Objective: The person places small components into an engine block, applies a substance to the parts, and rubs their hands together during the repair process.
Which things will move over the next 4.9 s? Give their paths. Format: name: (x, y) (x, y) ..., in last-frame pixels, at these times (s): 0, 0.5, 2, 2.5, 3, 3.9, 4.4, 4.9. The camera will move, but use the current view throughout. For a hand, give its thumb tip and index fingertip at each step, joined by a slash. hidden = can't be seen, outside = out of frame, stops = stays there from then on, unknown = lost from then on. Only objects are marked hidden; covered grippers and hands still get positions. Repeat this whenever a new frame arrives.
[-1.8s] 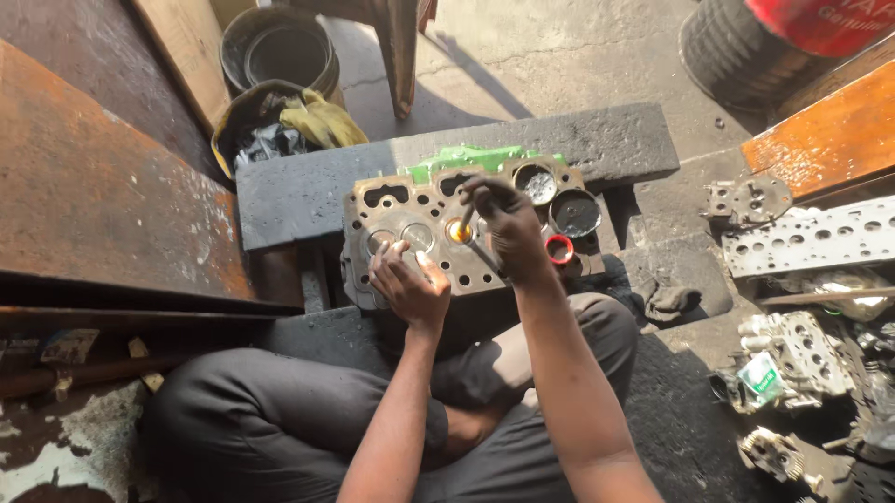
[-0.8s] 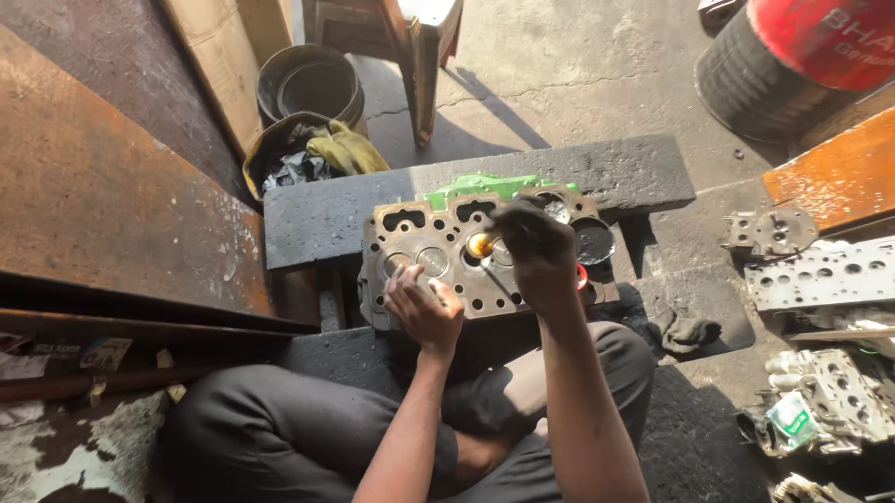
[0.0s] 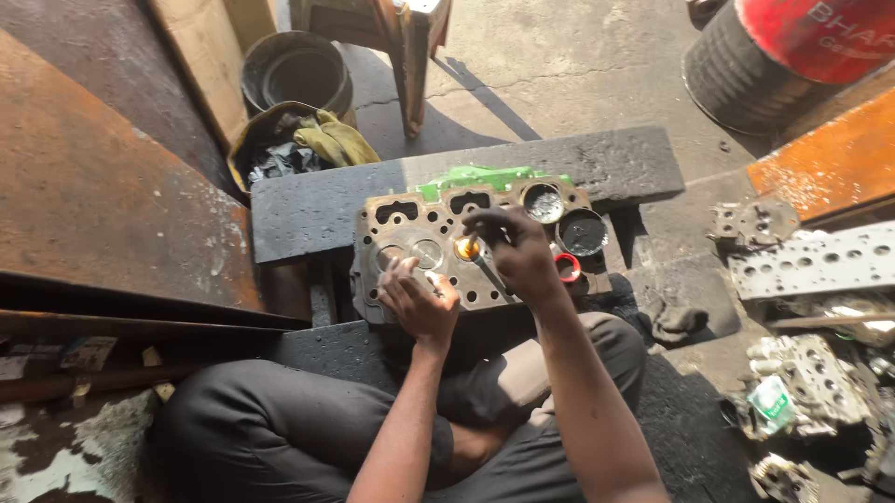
left hand: (432, 279)/(414, 261) (429, 275)/(412, 259) (431, 276)/(412, 260) (433, 277)/(413, 260) (428, 277)/(409, 259) (443, 277)/(428, 257) (521, 229)/(541, 197) (520, 235)/(536, 205)
right hand: (489, 232)/(477, 217) (482, 223)/(477, 213) (468, 230)/(476, 219) (485, 211)/(480, 206) (474, 223)/(480, 214) (614, 197)/(603, 191) (683, 202)/(664, 206) (687, 202)/(670, 202)

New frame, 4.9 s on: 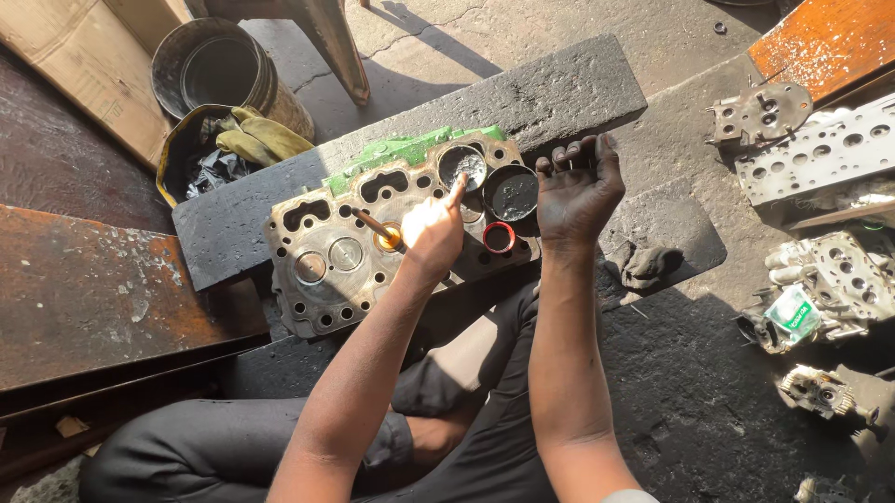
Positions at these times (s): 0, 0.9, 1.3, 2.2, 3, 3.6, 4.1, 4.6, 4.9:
left hand: (451, 211)/(461, 175) (451, 209)/(460, 182) (455, 214)/(459, 180) (355, 271)/(320, 230) (346, 269)/(342, 233) (368, 280)/(366, 230) (358, 280)/(370, 234) (366, 272)/(367, 227) (348, 290)/(350, 251)
right hand: (606, 143)/(589, 146) (591, 147)/(578, 149) (580, 145)/(567, 146) (383, 240)/(366, 209) (379, 234)/(370, 203) (373, 228)/(375, 204) stops

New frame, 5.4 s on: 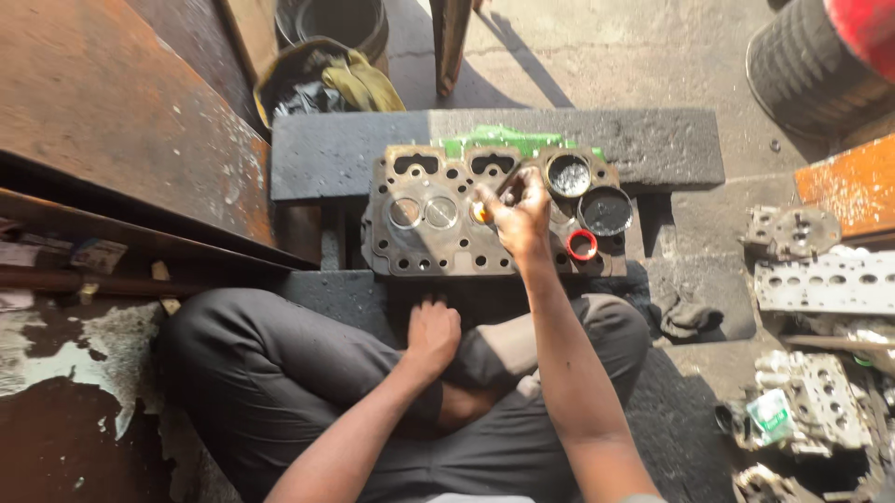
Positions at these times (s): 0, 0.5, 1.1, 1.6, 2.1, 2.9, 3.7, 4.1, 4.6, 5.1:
left hand: (455, 316)/(451, 317) (494, 169)/(496, 132) (507, 190)/(497, 145) (519, 185)/(508, 138) (516, 234)/(499, 178) (465, 212)/(419, 174) (458, 234)/(463, 206) (465, 238)/(466, 201) (466, 239)/(468, 199) (463, 240)/(466, 218)
right hand: (475, 193)/(502, 182) (537, 147)/(509, 130) (535, 157)/(525, 149) (551, 142)/(540, 130) (569, 122)/(589, 107) (573, 174)/(550, 173) (487, 190)/(505, 185) (483, 188)/(500, 183) (499, 183)/(491, 175) (490, 194)/(487, 185)

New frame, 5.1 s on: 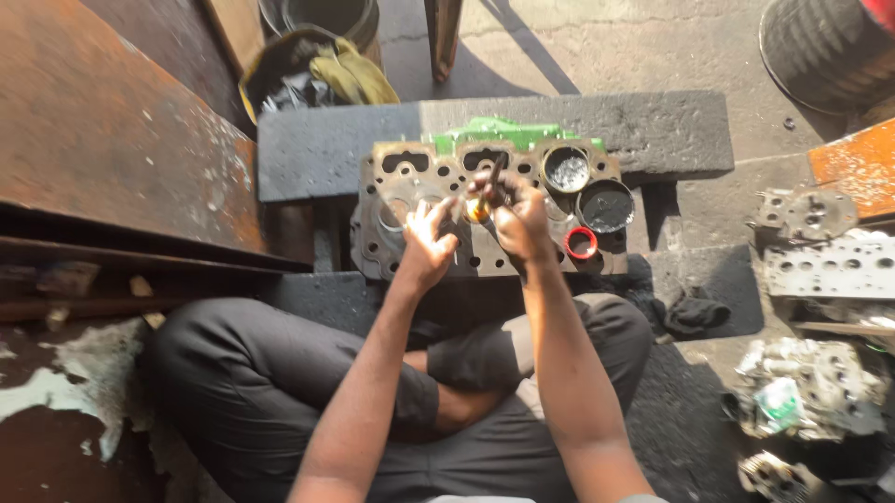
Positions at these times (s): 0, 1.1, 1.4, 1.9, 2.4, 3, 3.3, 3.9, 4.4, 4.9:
valve lapping stick with orange suction cup: (489, 187) (486, 199) (478, 188) (499, 199) (472, 200) (503, 200) (483, 202) (490, 202) (470, 199) (471, 203)
left hand: (453, 241)/(455, 218) (436, 320)/(437, 319) (479, 230)/(447, 178) (512, 183)/(500, 130) (506, 159)/(484, 95) (508, 188)/(486, 131) (457, 252)/(427, 214) (410, 242)/(390, 226) (414, 235)/(390, 218) (419, 233)/(393, 215)
right hand: (479, 194)/(476, 185) (483, 197)/(493, 186) (528, 118)/(518, 118) (489, 163)/(487, 153) (496, 167)/(505, 146) (531, 149)/(533, 124) (517, 132)/(502, 120) (494, 197)/(484, 187) (506, 190)/(488, 176) (491, 189)/(501, 182)

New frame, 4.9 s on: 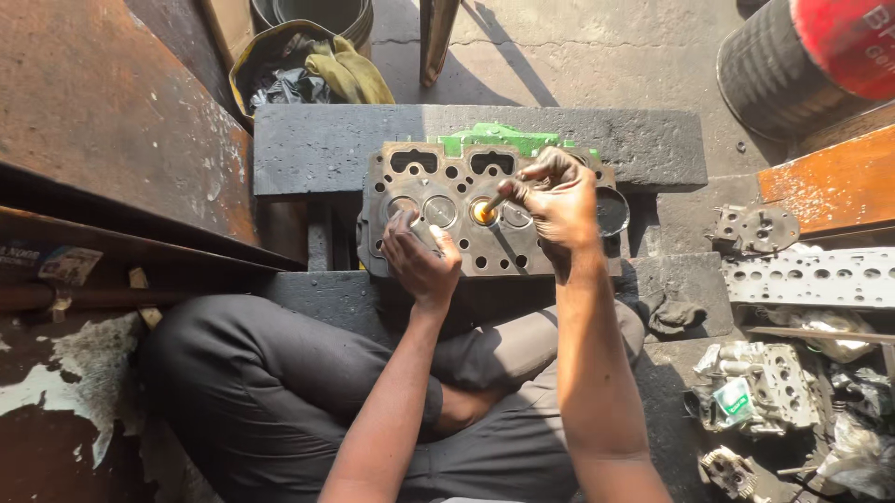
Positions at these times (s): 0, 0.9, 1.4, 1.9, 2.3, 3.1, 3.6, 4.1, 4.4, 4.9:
valve lapping stick with orange suction cup: (498, 200) (499, 196) (515, 190) (506, 193) (513, 193) (511, 173) (504, 188) (510, 212) (507, 195) (507, 195)
left hand: (437, 229)/(413, 210) (437, 234)/(414, 216) (437, 228)/(417, 212) (439, 229)/(419, 211) (439, 231)/(423, 214) (435, 225)/(422, 207) (440, 233)/(424, 212) (460, 220)/(425, 186) (462, 208)/(423, 177) (457, 211)/(428, 194)
right hand: (519, 186)/(532, 180) (532, 190)/(522, 173) (538, 168)/(541, 169) (524, 181)/(527, 171) (536, 166)/(527, 166) (529, 181)/(524, 160) (527, 178)/(527, 169) (513, 206)/(529, 201) (527, 191)/(530, 190) (512, 196)/(522, 188)

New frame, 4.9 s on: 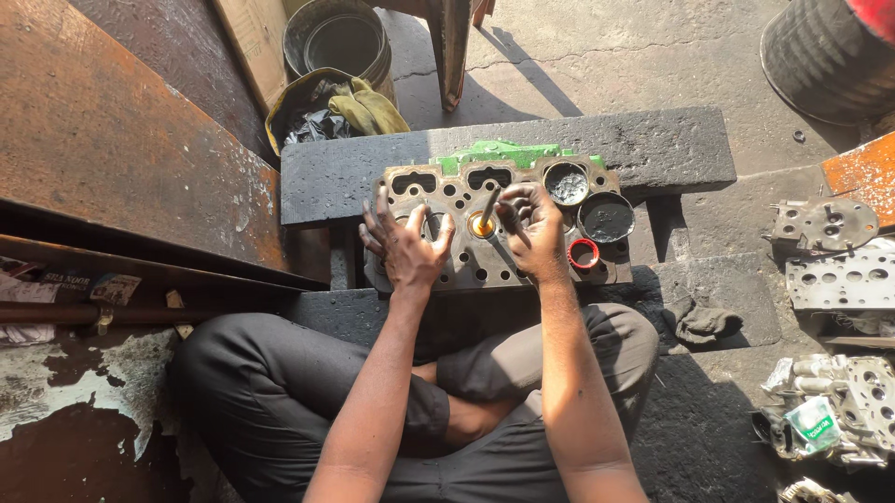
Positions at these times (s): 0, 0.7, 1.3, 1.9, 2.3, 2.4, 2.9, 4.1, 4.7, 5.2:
valve lapping stick with orange suction cup: (489, 208) (487, 206) (489, 202) (484, 200) (472, 212) (480, 215) (464, 207) (471, 212) (481, 212) (498, 216)
left hand: (449, 225)/(423, 211) (459, 254)/(457, 214) (454, 251)/(463, 215) (461, 315)/(445, 309) (443, 329)/(444, 332) (444, 332)/(443, 331) (443, 142)/(472, 119) (472, 182)/(463, 136) (481, 192)/(471, 148) (507, 226)/(474, 162)
right hand: (492, 208)/(503, 200) (480, 211)/(489, 195) (482, 210)/(489, 191) (472, 210)/(493, 182) (487, 137)/(481, 180) (506, 141)/(494, 184) (503, 169)/(485, 145) (494, 186)/(486, 167) (520, 162)/(512, 150) (530, 138)/(527, 132)

